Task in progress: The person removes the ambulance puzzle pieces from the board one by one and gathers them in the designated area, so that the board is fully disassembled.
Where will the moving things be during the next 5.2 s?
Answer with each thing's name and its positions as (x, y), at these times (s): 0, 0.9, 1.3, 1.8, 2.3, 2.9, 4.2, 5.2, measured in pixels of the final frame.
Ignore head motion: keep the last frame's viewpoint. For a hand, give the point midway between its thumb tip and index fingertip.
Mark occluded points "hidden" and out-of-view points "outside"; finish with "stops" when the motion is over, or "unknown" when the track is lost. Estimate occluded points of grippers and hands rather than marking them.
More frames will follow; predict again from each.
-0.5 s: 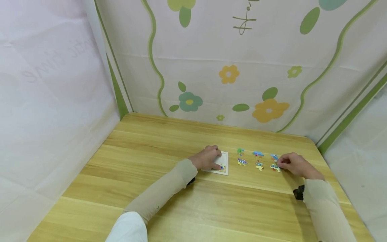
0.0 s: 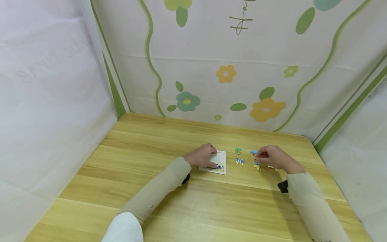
dark blue and yellow puzzle piece: hidden (206, 164) (206, 164) (205, 162) (228, 162) (242, 175) stops
left hand: (218, 161) (205, 163) (205, 163) (205, 164) (204, 163) (204, 164) (204, 163) (209, 166)
right hand: (258, 161) (208, 163) (207, 163) (207, 158) (231, 159) (243, 171) (216, 169) (215, 169)

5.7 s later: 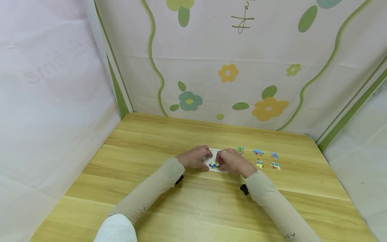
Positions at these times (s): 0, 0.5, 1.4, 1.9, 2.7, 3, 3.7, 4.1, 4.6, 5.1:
wide puzzle piece with blue wheel and dark tab: (214, 165) (216, 165) (264, 176) stops
pale yellow corner puzzle piece with blue wheel: (222, 166) (222, 166) (222, 166) (222, 166) (222, 166) (222, 166) (222, 165) (224, 165) (243, 165) (279, 175)
right hand: (219, 168) (220, 163) (269, 173) (265, 174) (238, 165) (226, 166) (225, 164) (226, 162) (247, 163) (283, 172)

